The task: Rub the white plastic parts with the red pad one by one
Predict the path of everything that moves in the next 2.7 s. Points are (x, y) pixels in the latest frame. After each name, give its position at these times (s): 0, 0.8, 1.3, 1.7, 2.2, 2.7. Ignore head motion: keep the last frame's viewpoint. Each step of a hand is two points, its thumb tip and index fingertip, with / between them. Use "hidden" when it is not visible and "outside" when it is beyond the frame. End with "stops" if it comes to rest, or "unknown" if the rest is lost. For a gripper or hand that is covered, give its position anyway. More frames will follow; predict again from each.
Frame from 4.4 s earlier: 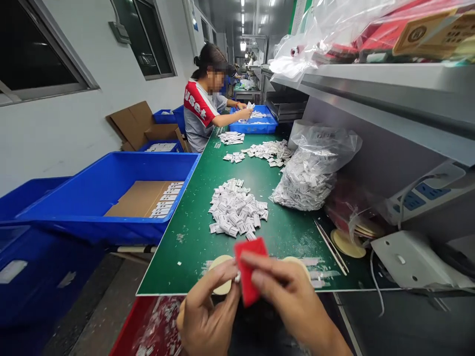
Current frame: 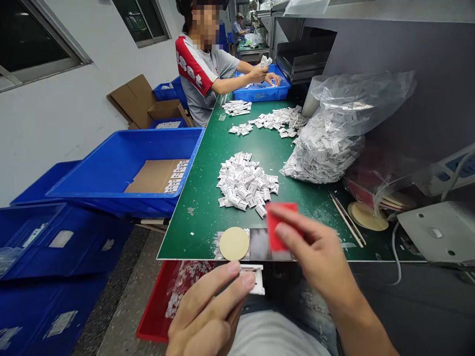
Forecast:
red sanding pad: (282, 226) (303, 309) (297, 277) (293, 256) (288, 233) (302, 244)
small white plastic part: (252, 279) (257, 269) (260, 271) (262, 272) (257, 262) (260, 271)
left hand: (242, 289)/(239, 306) (254, 264)/(253, 251) (258, 268)/(255, 252) (261, 268)/(256, 256) (259, 264)/(254, 252) (256, 271)/(252, 262)
right hand: (287, 236)/(277, 216) (312, 321)/(286, 349) unknown

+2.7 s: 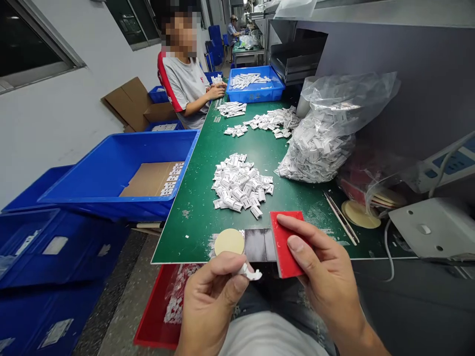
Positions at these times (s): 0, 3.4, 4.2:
red sanding pad: (290, 243) (333, 305) (280, 351)
small white plastic part: (250, 272) (273, 284) (256, 273)
left hand: (246, 271)/(242, 263) (267, 284)/(259, 269) (257, 266)/(257, 250)
right hand: (289, 239)/(281, 224) (326, 352)/(284, 299) (287, 263)/(266, 229)

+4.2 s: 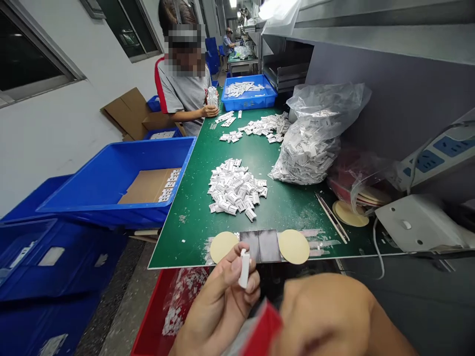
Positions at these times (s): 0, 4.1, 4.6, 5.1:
red sanding pad: (260, 333) hidden (234, 331) (251, 309)
small white plastic part: (244, 269) hidden (228, 297) (227, 287)

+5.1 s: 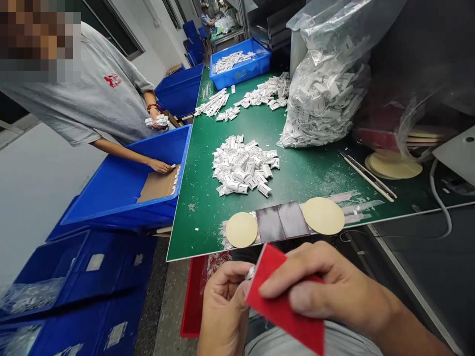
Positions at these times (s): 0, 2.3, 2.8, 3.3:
red sanding pad: (286, 300) (282, 224) (269, 303) (270, 327)
small white plastic part: (251, 273) hidden (239, 280) (239, 281)
right hand: (276, 267)/(258, 256) (265, 251)/(262, 234) (272, 317)/(240, 323) outside

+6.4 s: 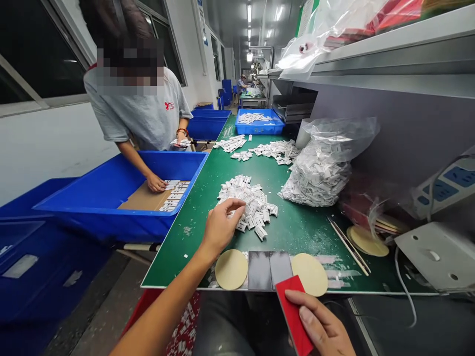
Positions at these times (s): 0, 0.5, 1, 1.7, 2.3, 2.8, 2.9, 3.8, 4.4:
red sanding pad: hidden hidden (277, 272) (258, 310) (248, 331) (285, 300) (284, 296) (285, 280) (266, 308)
small white plastic part: hidden (229, 215) (245, 299) (237, 323) outside (235, 351) (234, 345) (240, 353) (237, 348)
left hand: (245, 207)/(246, 205) (233, 217)/(235, 211) (243, 308)/(200, 284) (230, 318)/(228, 321) outside (233, 350)/(221, 346) (233, 346)/(222, 341) outside (236, 353)/outside

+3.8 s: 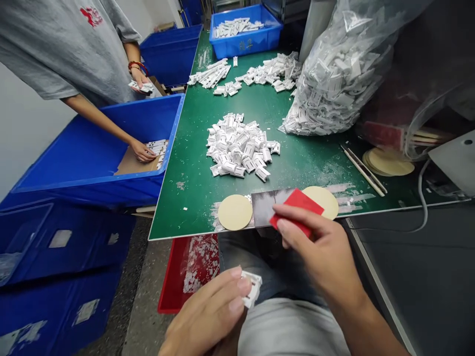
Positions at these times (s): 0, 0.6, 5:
red sanding pad: (297, 215) (277, 245) hidden
left hand: (246, 307)/(245, 299) (249, 283)/(238, 292) (256, 230)/(238, 215)
right hand: (267, 245)/(259, 230) (267, 254)/(255, 245) unknown

